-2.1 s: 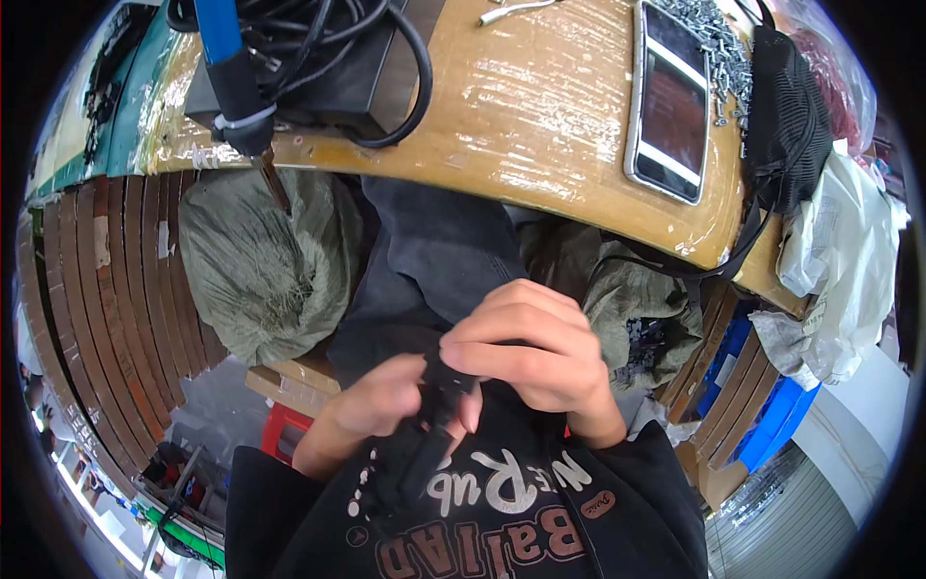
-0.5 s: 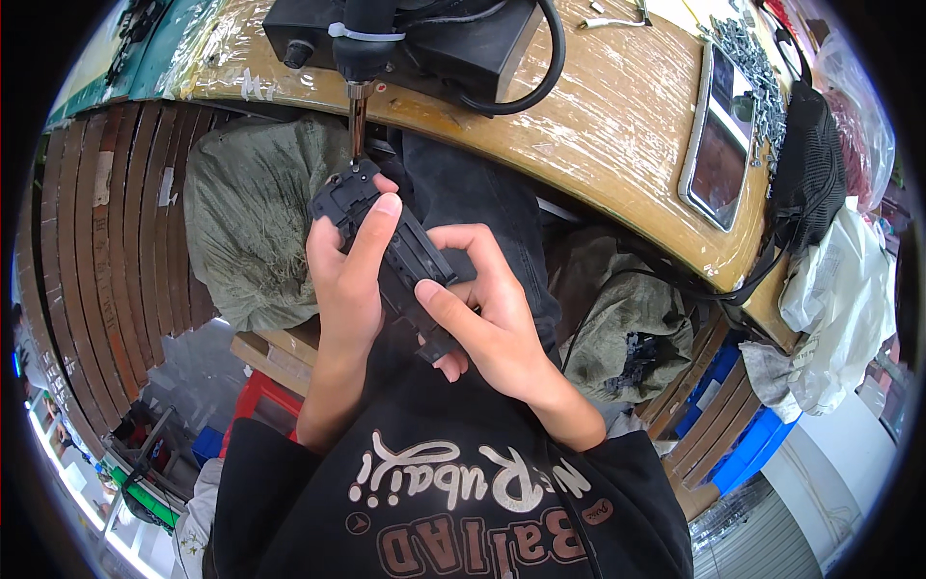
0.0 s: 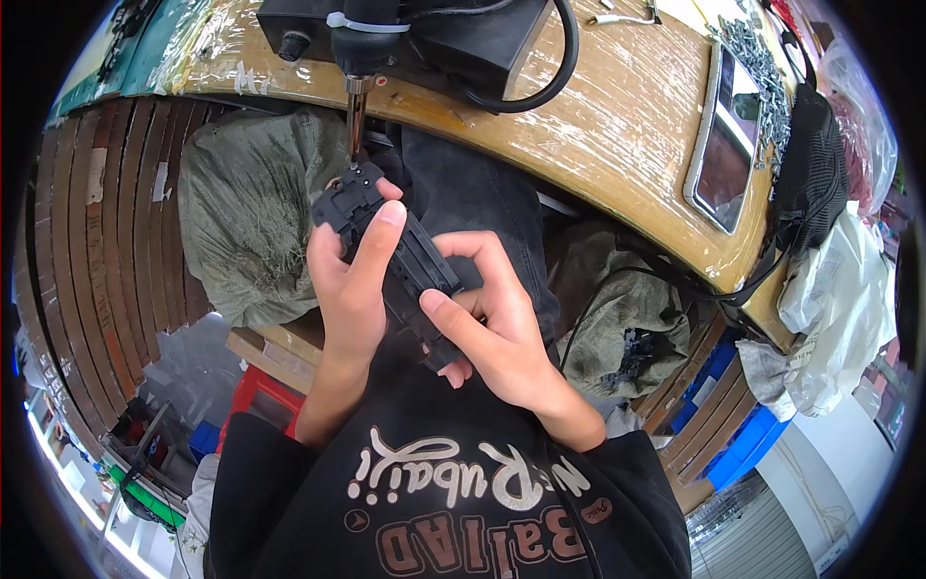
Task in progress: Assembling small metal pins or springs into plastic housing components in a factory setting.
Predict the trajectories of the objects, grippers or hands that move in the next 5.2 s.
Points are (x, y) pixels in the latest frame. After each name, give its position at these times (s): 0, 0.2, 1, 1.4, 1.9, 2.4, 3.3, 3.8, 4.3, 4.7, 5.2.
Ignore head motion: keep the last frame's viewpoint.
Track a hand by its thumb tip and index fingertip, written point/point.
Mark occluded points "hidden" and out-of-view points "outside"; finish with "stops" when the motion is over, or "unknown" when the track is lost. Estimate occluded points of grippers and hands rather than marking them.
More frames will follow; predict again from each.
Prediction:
black plastic chassis housing: (398, 266) (396, 265) (393, 260) (389, 251) (384, 251) (389, 260) hidden hidden hidden hidden hidden
left hand: (387, 213)/(387, 193) (383, 210)/(383, 191) (382, 203)/(381, 184) (379, 197)/(380, 182) (374, 189)/(371, 173) (374, 206)/(373, 185) unknown
right hand: (430, 297)/(437, 259) (428, 297)/(434, 258) (423, 288)/(429, 249) (417, 278)/(425, 243) (415, 277)/(423, 241) (423, 284)/(428, 246) (638, 363)/(634, 365) (709, 353)/(716, 356) (755, 173)/(760, 156) (751, 173)/(759, 162) (757, 165)/(765, 153)

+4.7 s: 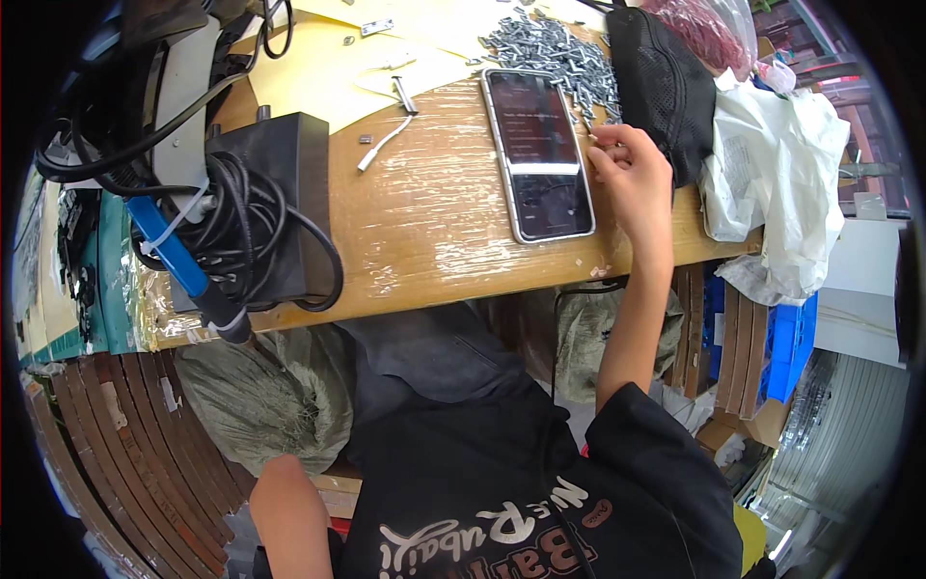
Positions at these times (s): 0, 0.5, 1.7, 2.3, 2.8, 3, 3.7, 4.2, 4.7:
black plastic chassis housing: hidden hidden hidden hidden hidden hidden (94, 272) (383, 426) (493, 393)
small silver metal pin: (592, 138) hidden hidden hidden hidden (610, 125) (612, 126) (601, 214) (571, 347)
right hand: (600, 149)/(601, 133) (601, 137)/(603, 119) (589, 127)/(595, 126) (610, 142)/(614, 144) (614, 135)/(616, 133) (613, 136)/(612, 126) (616, 134)/(612, 121) (666, 233)/(660, 226) (571, 358)/(570, 338)

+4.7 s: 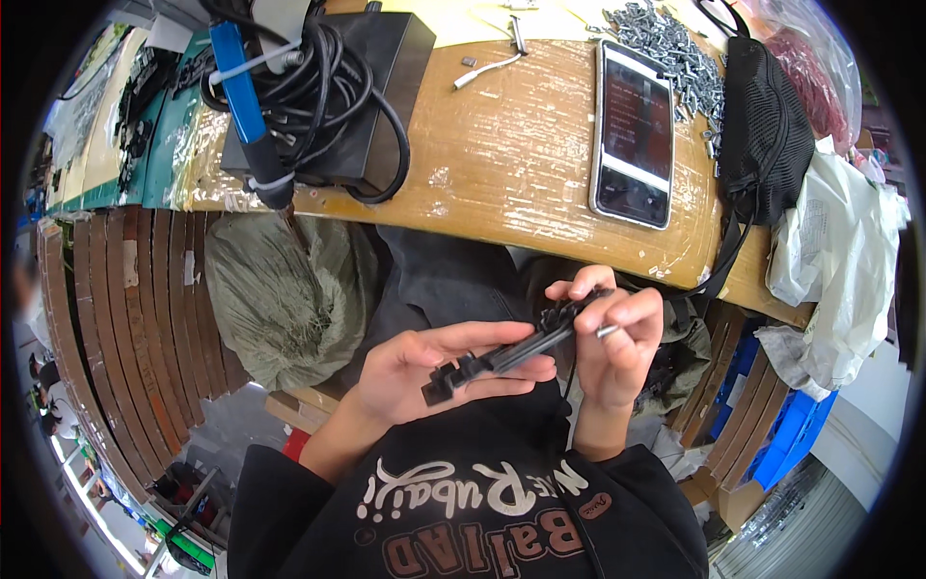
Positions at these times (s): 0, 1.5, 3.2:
black plastic chassis housing: (514, 350) (417, 343) (398, 406)
small silver metal pin: (608, 331) (523, 318) (483, 351)
left hand: (426, 348)/(523, 325) (415, 364)/(374, 337) (417, 370)/(403, 338)
right hand: (604, 342)/(611, 321) (520, 330)/(539, 314) (481, 350)/(480, 330)

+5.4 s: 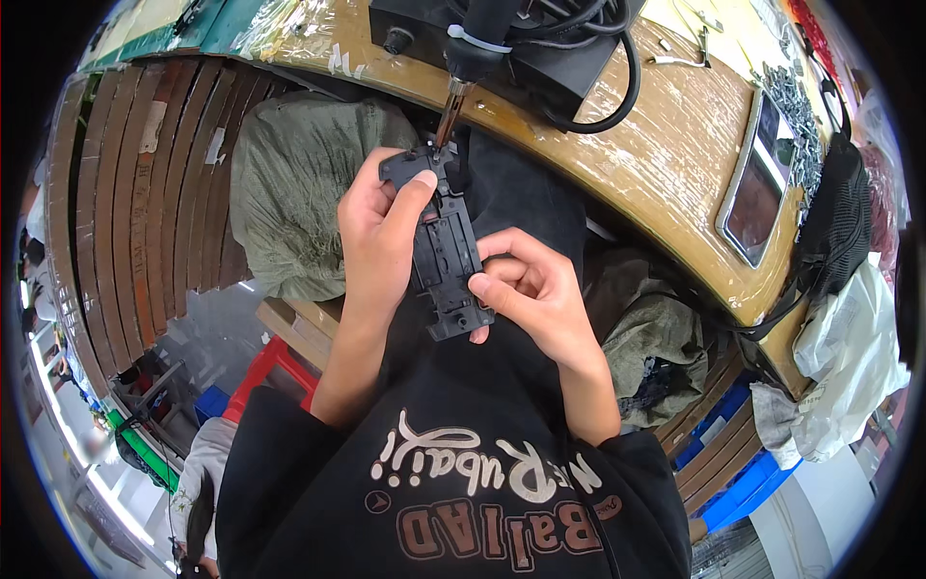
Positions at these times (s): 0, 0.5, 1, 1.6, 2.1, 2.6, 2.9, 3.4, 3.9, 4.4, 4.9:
black plastic chassis housing: (440, 245) (440, 246) (432, 242) (642, 367) (652, 390) (655, 394) (647, 387) (640, 374) (642, 370) hidden hidden
green woven sack with frayed mouth: (307, 195) (307, 195) (307, 195) (332, 188) (321, 192) (318, 201) (315, 205) (305, 208) (308, 206) (315, 201) (322, 189)
left hand: (427, 175)/(424, 173) (427, 180)/(427, 177) (420, 171)/(422, 164) (326, 236)/(334, 239) (195, 146)/(193, 144) (315, 224)/(311, 228) (323, 197)/(306, 181) (305, 176)/(302, 178) (306, 221)/(287, 207) (311, 220)/(292, 202) (233, 240)/(234, 226)
right hand: (474, 283)/(473, 263) (472, 287)/(472, 268) (463, 275)/(469, 265) (657, 382)/(658, 376) (661, 408)/(660, 405) (660, 416)/(658, 419) (646, 393)/(644, 395) (635, 376)/(634, 380) (634, 369)/(634, 373) (640, 367)/(644, 372) (661, 361)/(667, 361)

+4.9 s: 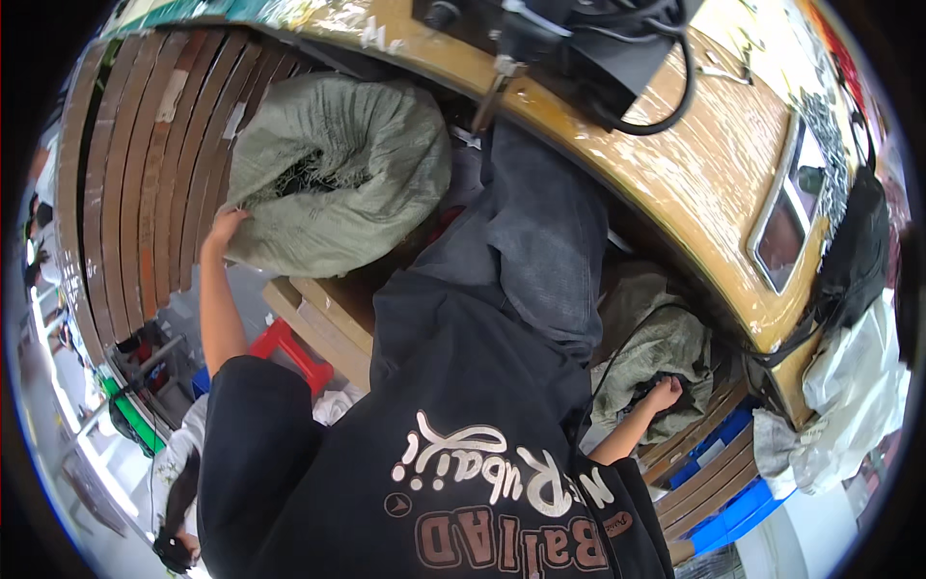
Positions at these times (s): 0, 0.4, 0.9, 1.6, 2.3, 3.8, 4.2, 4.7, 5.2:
bunch of black plastic housings: hidden hidden hidden hidden hidden (323, 199) (324, 200) (311, 188) (284, 183)
left hand: (243, 218)/(246, 204) (260, 171)/(254, 175) (338, 241)/(333, 240) (347, 219)/(337, 211) (322, 219)/(320, 230) (314, 194)/(322, 191) (319, 202)/(326, 194) (303, 189)/(306, 190) (262, 187)/(244, 207)
right hand: (667, 378)/(673, 378) (674, 380)/(678, 380) (677, 374)/(680, 373) (673, 376)/(677, 376) (668, 377)/(673, 375) (820, 326)/(838, 326) (823, 335)/(834, 335) (822, 340)/(833, 335) (820, 356)/(829, 360)

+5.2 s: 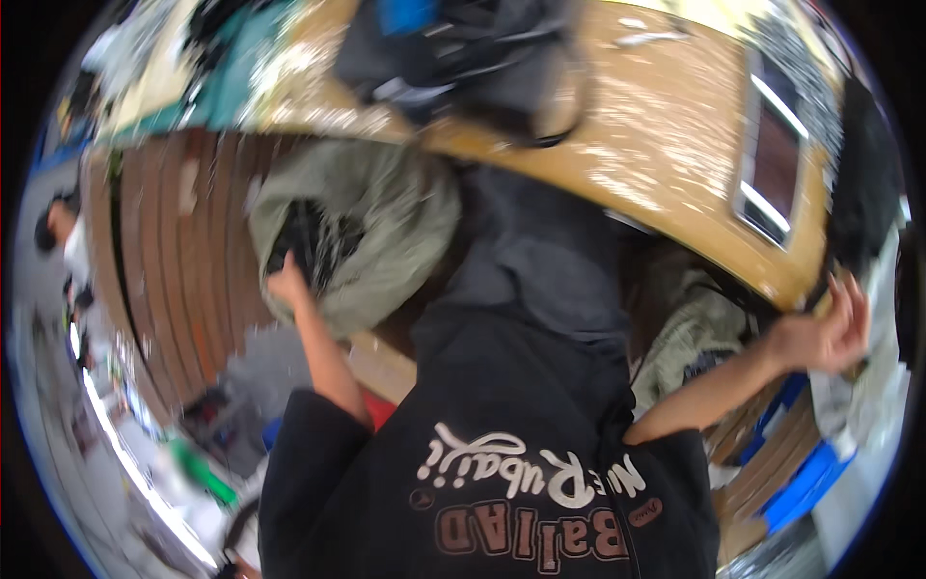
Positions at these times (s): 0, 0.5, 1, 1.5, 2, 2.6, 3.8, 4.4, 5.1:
green woven sack with frayed mouth: (357, 232) (357, 232) (348, 229) (340, 235) (348, 230) (349, 232) (328, 242) stops
bunch of black plastic housings: (311, 243) (294, 280) (290, 279) (281, 260) (278, 295) (300, 295) (338, 310) (298, 288) (334, 298)
left hand: (291, 252)/(279, 272) (283, 285)/(270, 289) (280, 279)/(270, 283) (265, 271)/(266, 268) (263, 286)/(251, 285) (287, 289)/(279, 286) (329, 306)/(313, 289) (267, 297)/(274, 283) (289, 302)/(295, 273)
right hand: (847, 297)/(858, 298) (386, 297)/(365, 279) (402, 302)/(405, 297) (441, 294)/(443, 288) (438, 183)/(438, 154) (427, 194)/(426, 185) (394, 272)/(391, 268) (426, 285)/(423, 283) (364, 286)/(362, 229)

